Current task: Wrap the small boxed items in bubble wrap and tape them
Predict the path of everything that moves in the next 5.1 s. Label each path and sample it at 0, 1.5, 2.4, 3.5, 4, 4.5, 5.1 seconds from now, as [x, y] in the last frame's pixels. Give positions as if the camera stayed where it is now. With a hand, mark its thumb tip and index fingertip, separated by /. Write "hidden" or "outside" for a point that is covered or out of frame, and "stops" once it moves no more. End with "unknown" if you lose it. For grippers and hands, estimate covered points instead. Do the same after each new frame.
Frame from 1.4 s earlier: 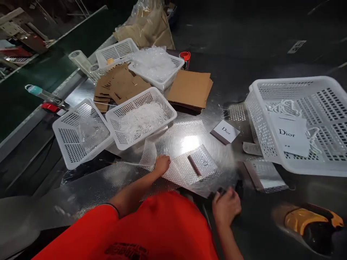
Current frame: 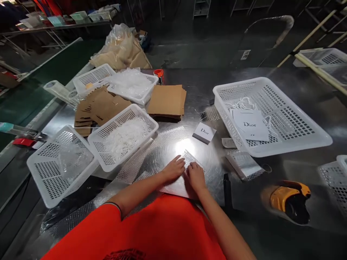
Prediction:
yellow and black tape dispenser: [288, 200] [288, 200] [288, 200] [288, 200] [288, 200] [246, 188] [199, 175]
bubble wrap piece: [179, 184] [178, 185] [179, 183] [184, 184] [190, 170] [193, 169] [187, 167]
left hand: [183, 169]/[182, 169] [186, 177]/[184, 175] [189, 170]/[189, 168] [185, 173]/[188, 170] [185, 175]/[187, 174] [186, 174]/[188, 172] [187, 174]/[188, 174]
right hand: [188, 169]/[187, 170] [199, 158]/[199, 163] [196, 161]/[197, 166] [195, 177]/[189, 170] [222, 192]/[219, 182] unknown

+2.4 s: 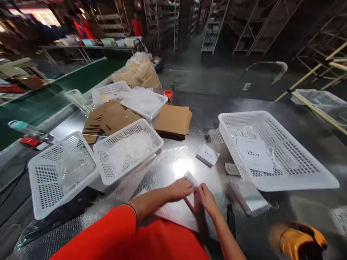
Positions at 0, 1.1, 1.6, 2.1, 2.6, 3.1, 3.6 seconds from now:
yellow and black tape dispenser: [299, 243] [299, 243] [299, 243] [252, 224] [201, 203] [198, 206] [198, 218]
bubble wrap piece: [179, 209] [183, 212] [191, 196] [194, 195] [188, 191] [191, 191] [196, 186]
left hand: [190, 195]/[190, 192] [186, 198]/[189, 195] [185, 200]/[188, 200] [186, 199]/[189, 197] [188, 200]/[189, 200] [187, 195]/[192, 182] [187, 187]/[189, 177]
right hand: [198, 186]/[199, 192] [196, 204]/[189, 194] [225, 228]/[222, 214] unknown

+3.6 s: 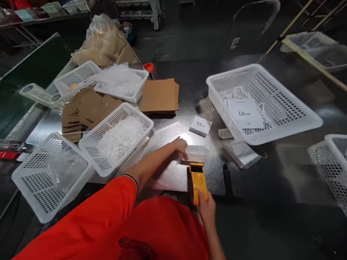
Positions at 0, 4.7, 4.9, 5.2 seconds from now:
small white Dior box: [194, 155] [252, 163] [245, 168] [226, 165]
bubble-wrapped small box: [242, 154] [251, 170] [247, 176] [224, 174]
yellow and black tape dispenser: [198, 182] [276, 180] stops
bubble wrap piece: [194, 156] [252, 164] [245, 169] [226, 165]
left hand: [186, 159]/[186, 150] [235, 167]/[228, 163] [237, 164]/[233, 162] [218, 176]/[213, 163]
right hand: [200, 191]/[197, 192] [252, 154]/[244, 148] [244, 162]/[239, 150] [230, 178]/[227, 153]

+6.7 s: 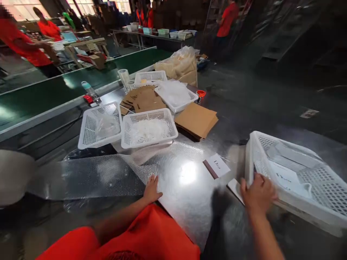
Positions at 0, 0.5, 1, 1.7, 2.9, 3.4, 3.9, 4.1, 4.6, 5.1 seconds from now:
black utility knife: [214, 234] [214, 234] [214, 234] hidden [208, 202] [213, 211] [213, 205] [180, 193] [160, 180] [181, 185]
long bubble wrap sheet: [98, 177] [103, 173] [100, 159] [110, 171] [123, 171] [123, 171] [112, 175] [108, 172] [106, 170] [109, 171]
narrow bubble wrap strip: [176, 149] [176, 149] [176, 149] [176, 149] [185, 161] [208, 155] [208, 152] stops
left hand: [160, 194]/[157, 177] [145, 176]/[148, 168] unknown
right hand: [240, 178]/[248, 173] [152, 180]/[152, 180] [177, 173]/[176, 177] [229, 206]/[237, 206] [205, 205]/[204, 205] [208, 215]/[206, 213] [211, 212]/[208, 211] [185, 201]/[186, 201] [164, 184]/[169, 186] [185, 191]/[190, 191]

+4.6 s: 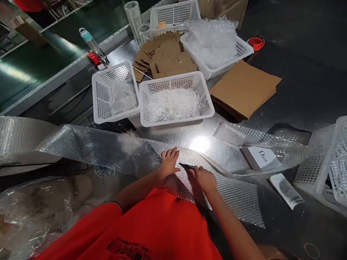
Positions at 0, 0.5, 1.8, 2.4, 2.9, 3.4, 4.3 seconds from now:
small white Dior box: [261, 157] [261, 157] [261, 157] [262, 155] [233, 194] [223, 188] [224, 189]
black utility knife: [189, 168] [214, 177] [311, 239] stops
long bubble wrap sheet: [127, 153] [131, 155] [130, 165] [140, 163] [133, 164] [128, 164] [142, 179]
narrow bubble wrap strip: [255, 139] [255, 139] [234, 131] [229, 137] stops
left hand: [180, 169]/[180, 152] [178, 169]/[179, 152] [210, 127]/[209, 118] [194, 191]/[202, 180] [191, 197]/[202, 179] [189, 196]/[203, 179] [220, 206]/[226, 183]
right hand: [191, 170]/[195, 171] [214, 179]/[220, 180] [218, 199]/[225, 189] [256, 163]/[271, 155] [225, 198]/[244, 197] [216, 193]/[232, 191] [253, 196]/[252, 197]

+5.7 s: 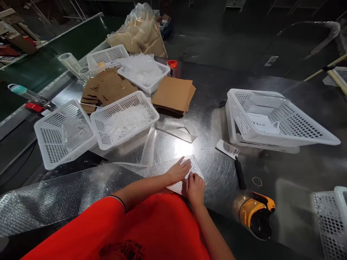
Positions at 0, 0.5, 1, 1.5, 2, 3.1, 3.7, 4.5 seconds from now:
small white Dior box: [191, 172] [198, 162] [201, 159] [201, 159] [201, 159] [201, 159] [198, 159] [199, 163]
black utility knife: [240, 173] [240, 173] [241, 166] [228, 178] [173, 163] [221, 188] stops
long bubble wrap sheet: [89, 189] [91, 184] [92, 182] [82, 185] [80, 187] [84, 187] [89, 174] [89, 174]
bubble wrap piece: hidden hidden hidden hidden hidden [189, 165] [185, 171] [197, 169]
left hand: [186, 177]/[190, 169] [200, 161]/[201, 157] [168, 178]/[175, 170] [163, 171]/[169, 161] [165, 172]/[169, 160] [164, 159]/[165, 160] [178, 164]/[186, 158] [198, 159]/[198, 159]
right hand: [188, 179]/[189, 173] [199, 167]/[201, 162] [231, 168]/[234, 166] [224, 184]/[228, 177] [174, 169]/[176, 167] [178, 174]/[179, 170] [190, 172]/[187, 169] [209, 161]/[204, 159]

